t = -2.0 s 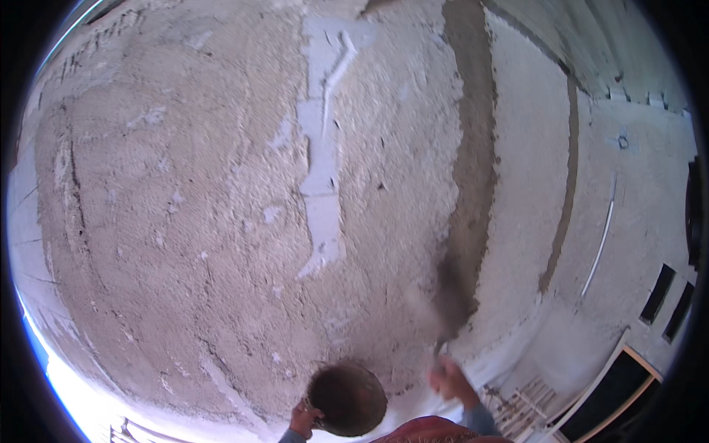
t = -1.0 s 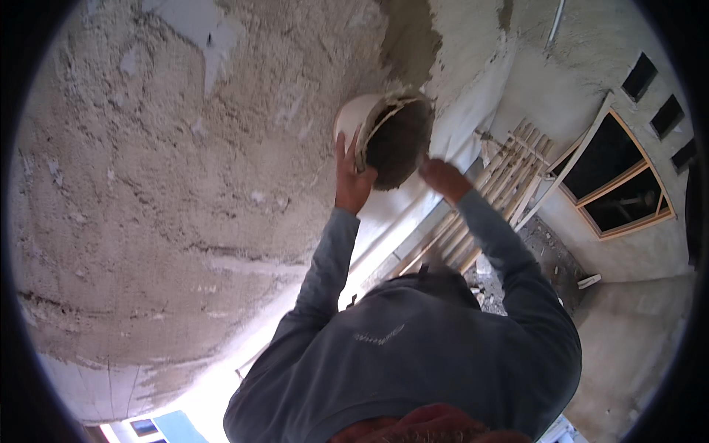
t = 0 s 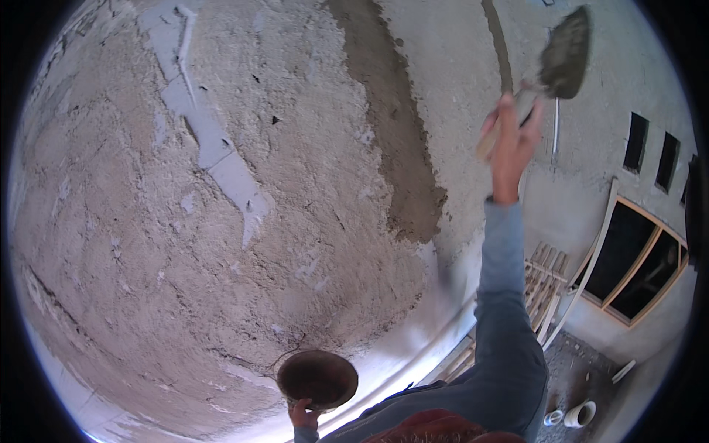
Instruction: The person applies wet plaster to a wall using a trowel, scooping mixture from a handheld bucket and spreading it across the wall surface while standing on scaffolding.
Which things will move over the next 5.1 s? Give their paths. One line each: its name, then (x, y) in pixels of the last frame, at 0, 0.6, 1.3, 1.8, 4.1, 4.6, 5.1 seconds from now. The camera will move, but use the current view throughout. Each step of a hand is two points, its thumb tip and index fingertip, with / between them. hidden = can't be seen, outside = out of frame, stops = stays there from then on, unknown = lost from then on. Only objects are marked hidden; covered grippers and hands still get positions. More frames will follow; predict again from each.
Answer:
steel trowel with wooden handle: (551, 73) (375, 280) (430, 332) (386, 339) hidden hidden (217, 227)
small plaster-stained bucket: (317, 380) (341, 362) (397, 331) (393, 328) outside hidden outside
left hand: (319, 404)/(307, 397) (321, 383)/(315, 370) (385, 354)/(381, 324) (374, 358)/(371, 342) outside unknown
right hand: (511, 99)/(519, 88) (373, 310)/(378, 287) (428, 351)/(433, 339) (402, 354)/(391, 358) unknown

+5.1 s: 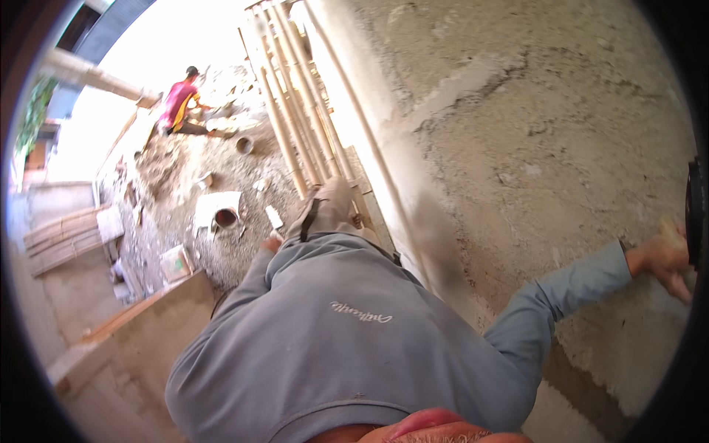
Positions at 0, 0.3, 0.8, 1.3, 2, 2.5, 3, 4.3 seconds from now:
steel trowel with wooden handle: (672, 238) (672, 245) (616, 31) (627, 62) (616, 113) (592, 170) (466, 109) (334, 111)
small plaster-stained bucket: (226, 218) (264, 139) stops
left hand: (275, 235)/(274, 231) (262, 236)/(260, 231) (235, 184)/(232, 178) (239, 14)/(242, 2) unknown

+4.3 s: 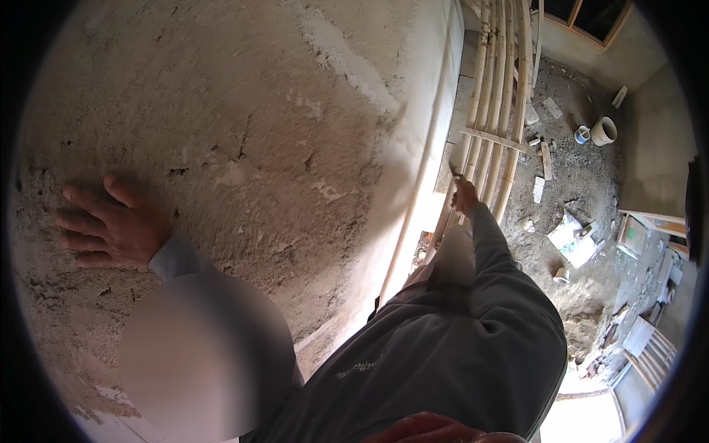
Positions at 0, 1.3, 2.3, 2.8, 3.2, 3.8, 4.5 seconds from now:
steel trowel with wooden handle: (455, 173) hidden (508, 310) (511, 278) (503, 305) (513, 284) (521, 270)
left hand: (113, 173)/(66, 185) (155, 248)/(124, 257) (159, 228)/(120, 237) (160, 225)/(123, 236) (161, 221)/(121, 229) (160, 230)/(122, 239) (157, 253)/(117, 257)
right hand: (457, 179)/(456, 185) (485, 217)/(484, 213) (504, 316)/(507, 305) (495, 302)/(498, 297) (488, 321)/(489, 322) (501, 308)/(503, 314) (513, 291)/(515, 296)

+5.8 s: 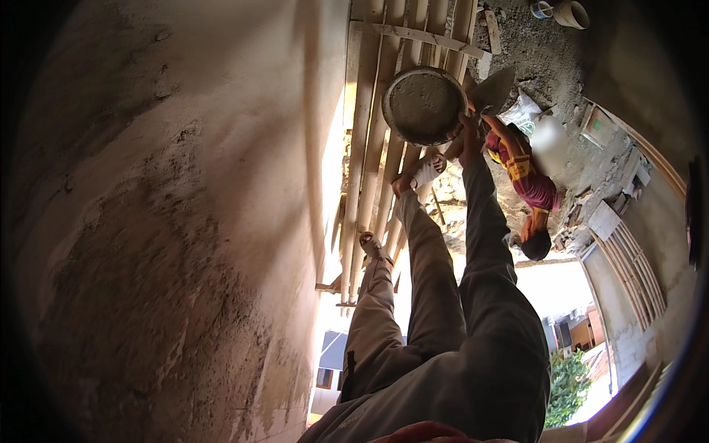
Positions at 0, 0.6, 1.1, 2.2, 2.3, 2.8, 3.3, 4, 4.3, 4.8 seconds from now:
steel trowel with wooden handle: (490, 94) (479, 63) (464, 131) (413, 160) (455, 340) hidden (397, 206) (425, 113) (442, 138) hidden
right hand: (461, 117)/(461, 120) (438, 79)/(439, 79) (457, 154)/(460, 150) (417, 208)/(402, 208) (416, 348)/(385, 324) unknown

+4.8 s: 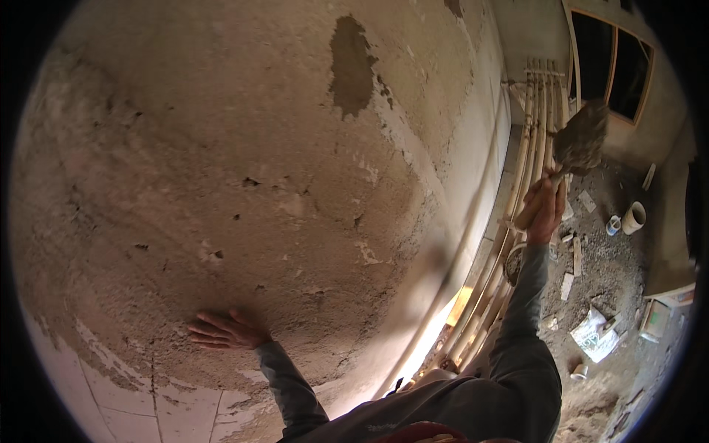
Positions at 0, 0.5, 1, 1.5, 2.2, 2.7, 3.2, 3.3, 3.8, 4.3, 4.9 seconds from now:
steel trowel with wooden handle: (576, 146) (382, 114) (541, 306) (519, 270) (553, 207) hidden (482, 290) (517, 298) (518, 282) (528, 262) (621, 49)
left hand: (231, 310)/(196, 314) (241, 308)/(207, 311) (234, 299)/(203, 286) (270, 266)/(243, 246) (234, 314)/(197, 315) (248, 308)/(213, 307) (239, 320)/(201, 313) (233, 322)/(196, 315) unknown
right hand: (551, 182)/(549, 171) (370, 161)/(378, 153) (528, 320)/(531, 318) (515, 282)/(516, 286) (543, 234)/(536, 225) outside (482, 312)/(484, 308) (511, 324)/(513, 322) (522, 282)/(523, 285) (521, 277)/(520, 283) (572, 68)/(576, 55)

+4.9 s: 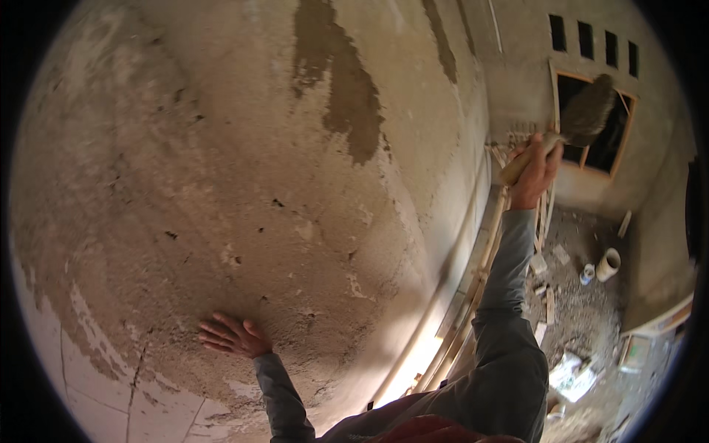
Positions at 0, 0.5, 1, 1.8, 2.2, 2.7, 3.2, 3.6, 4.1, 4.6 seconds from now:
steel trowel with wooden handle: (582, 120) (341, 13) (487, 338) (493, 319) (491, 295) (613, 64) outside (471, 296) (520, 343) (499, 321)
left hand: (248, 321)/(213, 314) (256, 321)/(223, 311) (227, 337)/(197, 329) unknown
right hand: (539, 139)/(545, 128) (331, 40)/(337, 38) (484, 360)/(486, 360) (488, 333)/(488, 337) (486, 314)/(484, 317) (558, 71)/(565, 67) outside (478, 322)/(478, 320) (518, 359)/(523, 356) (493, 329)/(496, 328)

